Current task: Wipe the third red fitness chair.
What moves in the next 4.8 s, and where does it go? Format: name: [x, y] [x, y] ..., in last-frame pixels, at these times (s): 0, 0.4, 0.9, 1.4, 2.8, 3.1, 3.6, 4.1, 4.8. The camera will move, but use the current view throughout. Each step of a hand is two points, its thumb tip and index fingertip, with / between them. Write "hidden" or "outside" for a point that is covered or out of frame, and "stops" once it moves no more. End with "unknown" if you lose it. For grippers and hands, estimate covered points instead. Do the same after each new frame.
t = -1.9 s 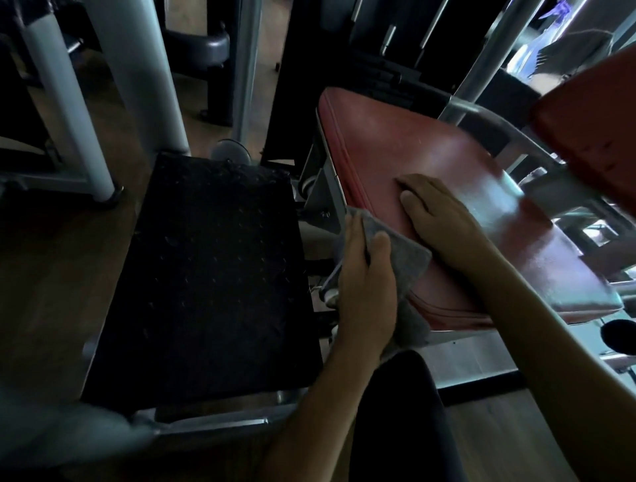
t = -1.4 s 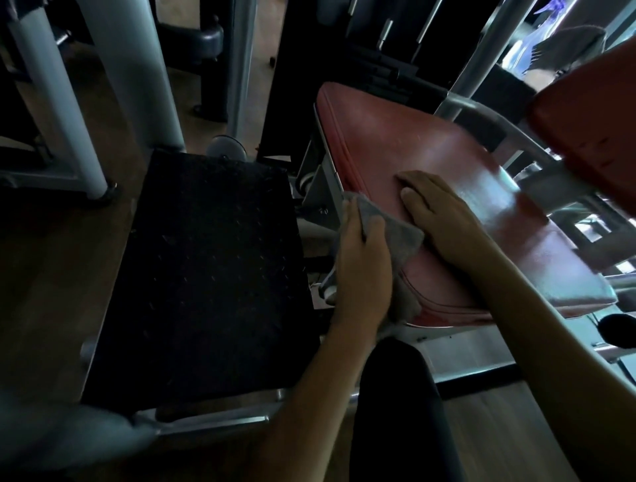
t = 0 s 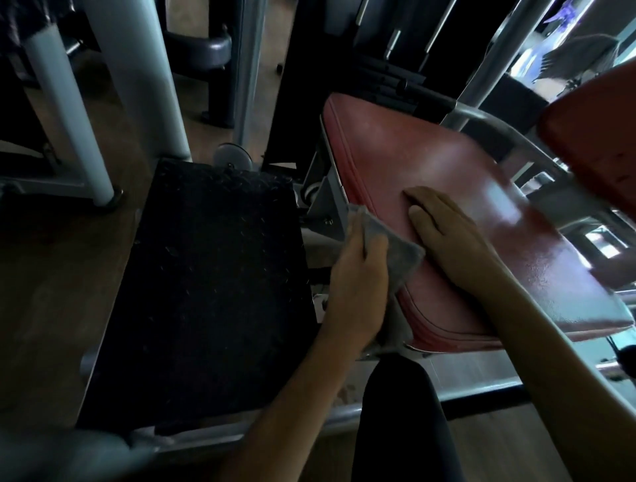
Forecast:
gray cleaning cloth: [388, 268] [394, 295] [392, 277] [393, 285] [391, 275] [355, 214] [386, 255] [381, 273] [354, 202]
left hand: [383, 227]/[370, 212] [394, 251]/[366, 217] [393, 245]/[363, 211] [395, 253]/[369, 215] [385, 243]/[369, 212] [371, 188]/[362, 186] [381, 221]/[367, 201] [371, 246]/[366, 237] [358, 179]/[360, 188]

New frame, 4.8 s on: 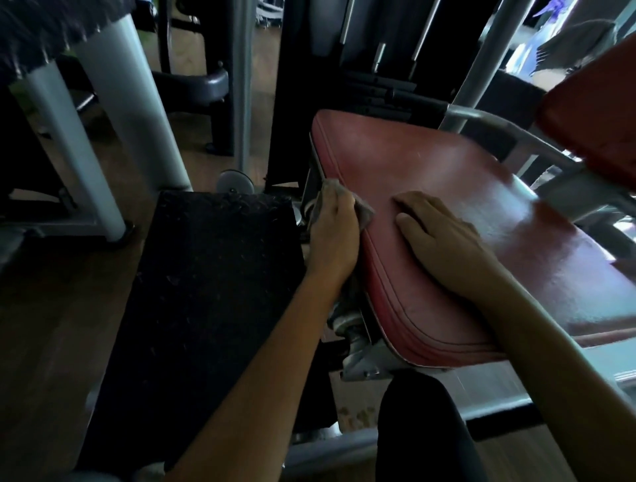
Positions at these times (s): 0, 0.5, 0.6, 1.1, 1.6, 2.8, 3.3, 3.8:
gray cleaning cloth: [343, 214] [385, 267] [392, 259] [461, 252] [478, 237] hidden hidden [464, 336]
left hand: [343, 191]/[350, 199] [445, 261]/[410, 208] [464, 266]/[427, 212] [457, 174]/[487, 168] [412, 178]/[430, 176] [470, 239]/[451, 212] unknown
right hand: [401, 211]/[393, 189] [414, 201]/[399, 188] [432, 192]/[415, 180] [517, 168]/[494, 153] [433, 214]/[444, 186] unknown

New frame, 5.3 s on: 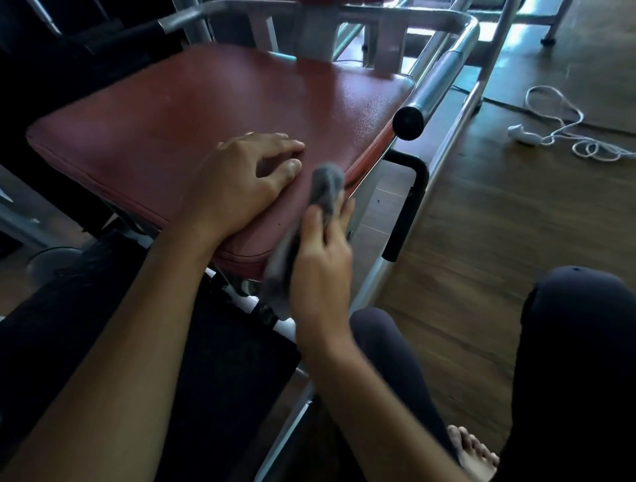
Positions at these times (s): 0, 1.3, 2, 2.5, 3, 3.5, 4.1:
gray cleaning cloth: [306, 229] [305, 237] [307, 237] [320, 223] [293, 257] [335, 203] [385, 119]
right hand: [315, 205]/[339, 183] [317, 211]/[332, 187] [312, 209]/[326, 188] [321, 197]/[330, 183] [301, 222]/[315, 193] [337, 169]/[344, 162] [385, 125]/[367, 134]

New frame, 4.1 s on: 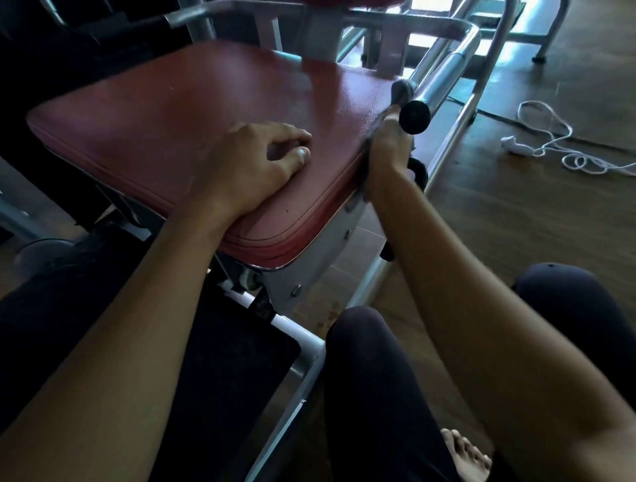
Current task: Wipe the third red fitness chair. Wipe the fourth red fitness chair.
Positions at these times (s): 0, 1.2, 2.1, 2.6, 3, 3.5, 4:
gray cleaning cloth: [390, 117] [321, 206] [295, 111] [293, 122] [293, 123] outside hidden
left hand: [309, 146]/[313, 129] [279, 122]/[284, 115] [185, 142]/[187, 134] [209, 143]/[190, 134] [210, 139]/[189, 131] outside unknown
right hand: [389, 123]/[372, 131] [308, 205]/[343, 170] [239, 119]/[244, 101] [258, 139]/[261, 116] [266, 129]/[263, 116] outside unknown

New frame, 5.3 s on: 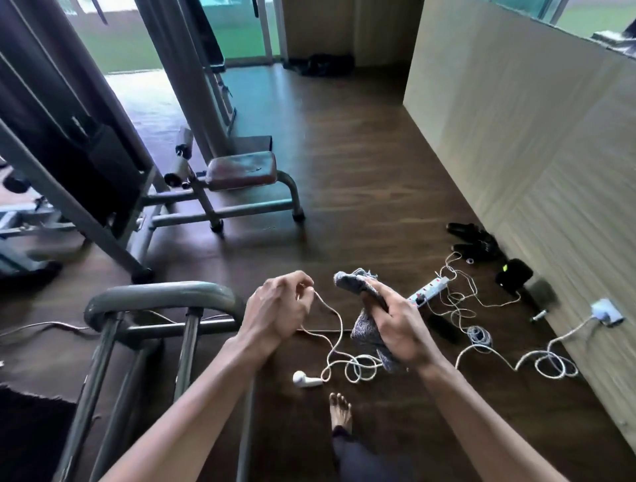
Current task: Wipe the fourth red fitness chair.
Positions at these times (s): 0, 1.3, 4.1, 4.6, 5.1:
gray cleaning cloth: [368, 313] [267, 88] hidden [260, 163] [248, 168]
left hand: [312, 286]/[314, 285] [246, 90]/[248, 92] unknown
right hand: [362, 295]/[353, 277] [263, 83]/[257, 81] unknown

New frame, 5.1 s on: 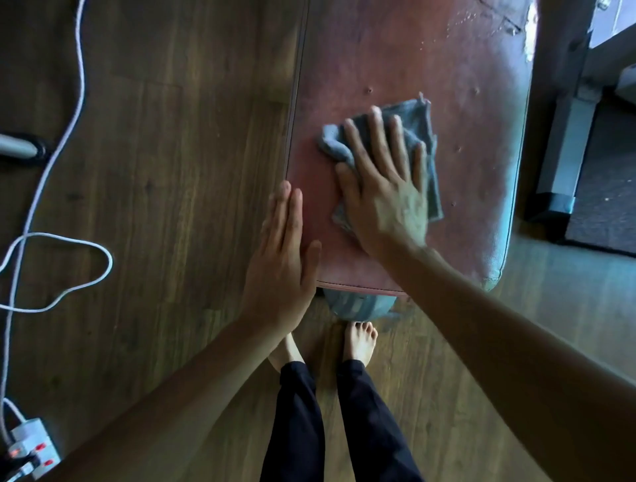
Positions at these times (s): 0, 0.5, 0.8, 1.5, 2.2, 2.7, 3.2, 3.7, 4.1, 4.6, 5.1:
gray cleaning cloth: [386, 161] [384, 169] [426, 111] [438, 72] [442, 78] [465, 66] [473, 62] [487, 102] [492, 106] [462, 69] [453, 111]
left hand: [314, 235]/[292, 189] [321, 195]/[308, 151] [337, 174]/[323, 128] [436, 77]/[447, 40] [365, 20]/outside [363, 34]/outside [386, 55]/[385, 10] [398, 57]/[384, 10] [399, 57]/[385, 11] [367, 35]/[369, 11] [370, 56]/[371, 13]
right hand: [346, 165]/[354, 122] [343, 188]/[342, 146] [392, 108]/[400, 67] [452, 67]/[459, 39] [406, 84]/[426, 42] [438, 56]/[468, 21] [449, 54]/[479, 19] [460, 95]/[485, 63] [465, 98]/[489, 68] [437, 60]/[477, 29] [419, 110]/[449, 70]

